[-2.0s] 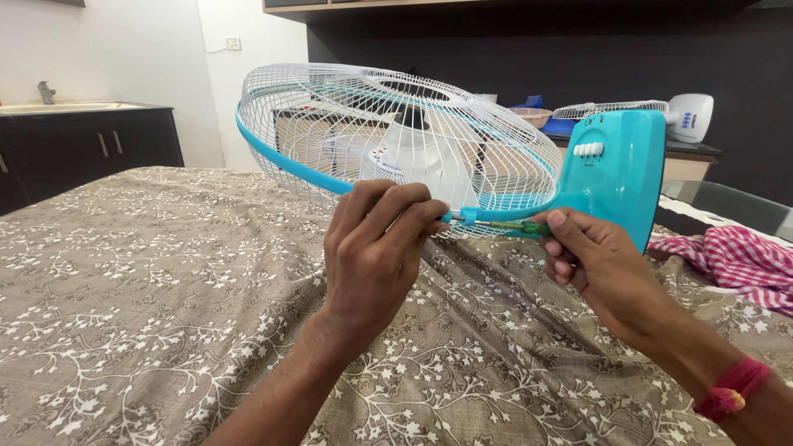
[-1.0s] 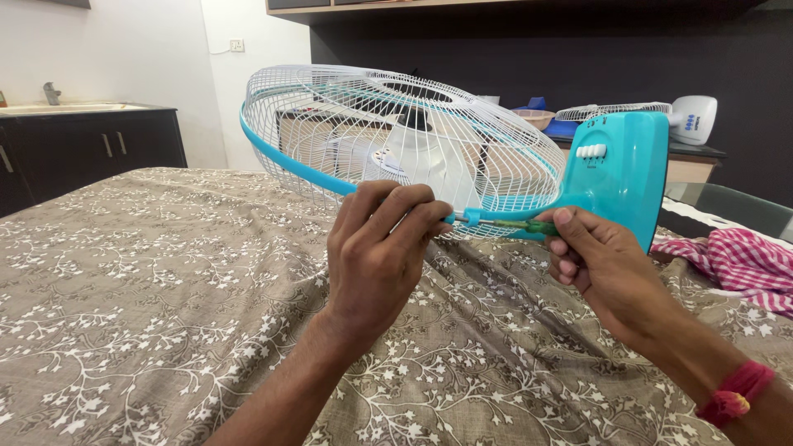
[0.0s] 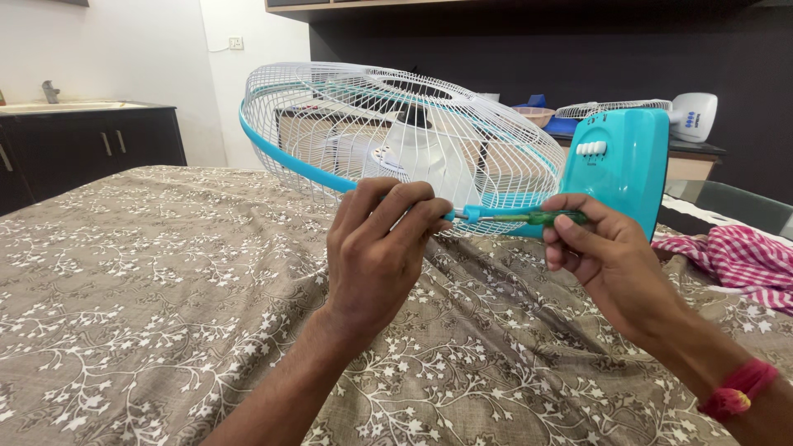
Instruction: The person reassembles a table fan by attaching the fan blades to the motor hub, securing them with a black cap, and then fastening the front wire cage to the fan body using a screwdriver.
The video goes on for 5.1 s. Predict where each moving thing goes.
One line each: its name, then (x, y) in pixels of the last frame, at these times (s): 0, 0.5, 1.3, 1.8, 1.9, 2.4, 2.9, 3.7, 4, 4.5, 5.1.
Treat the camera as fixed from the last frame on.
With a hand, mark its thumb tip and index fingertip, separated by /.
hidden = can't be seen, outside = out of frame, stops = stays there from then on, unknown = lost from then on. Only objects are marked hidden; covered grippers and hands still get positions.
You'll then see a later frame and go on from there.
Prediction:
green-handled screwdriver: (528, 218) (526, 221) (520, 232) (528, 221) (529, 220) (529, 222) (524, 226) (522, 235) (525, 242) (520, 236) (521, 236)
right hand: (562, 220)/(543, 214) (557, 227)/(542, 218) (552, 219)/(539, 259) (561, 213)/(549, 221) (561, 216)/(545, 220) (557, 223)/(541, 222) (549, 224)/(538, 242) (546, 228)/(538, 263) (545, 230)/(542, 269) (538, 231)/(535, 257) (538, 231)/(542, 253)

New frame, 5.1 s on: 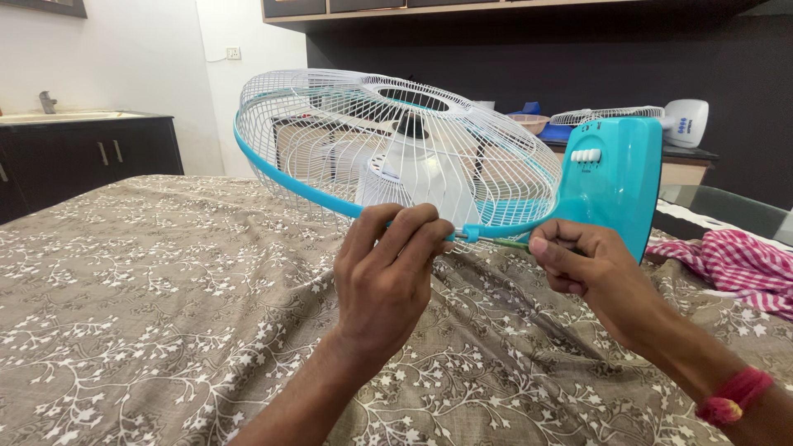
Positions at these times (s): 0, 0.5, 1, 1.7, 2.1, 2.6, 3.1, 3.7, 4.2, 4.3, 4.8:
right hand: (536, 241)/(540, 262) (538, 230)/(533, 265) (538, 236)/(538, 262) (538, 233)/(545, 273) (536, 242)/(535, 271) (535, 242)/(524, 259) (536, 234)/(529, 272) (535, 256)/(531, 238) (543, 232)/(531, 258) (545, 228)/(535, 262) (552, 235)/(537, 233)

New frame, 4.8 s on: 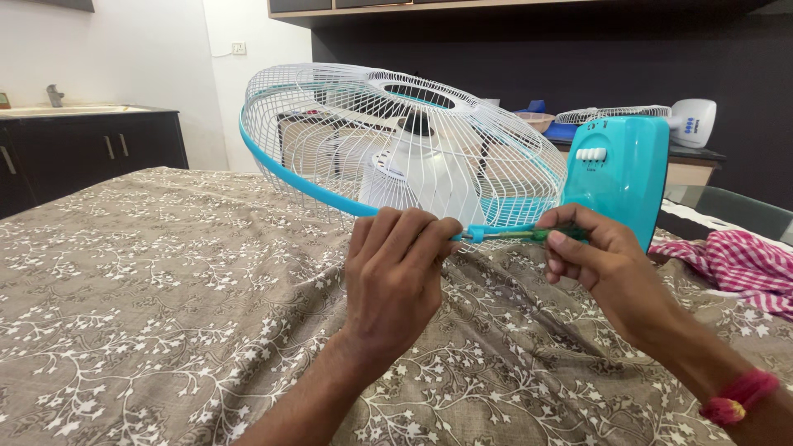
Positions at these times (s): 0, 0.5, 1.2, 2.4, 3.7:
left hand: (454, 238)/(454, 229) (458, 241)/(462, 226) (460, 241)/(456, 238) (467, 244)/(459, 237) (472, 244)/(460, 239)
right hand: (555, 235)/(540, 232) (557, 226)/(540, 259) (534, 252)/(532, 249) (542, 242)/(532, 250) (548, 244)/(538, 246)

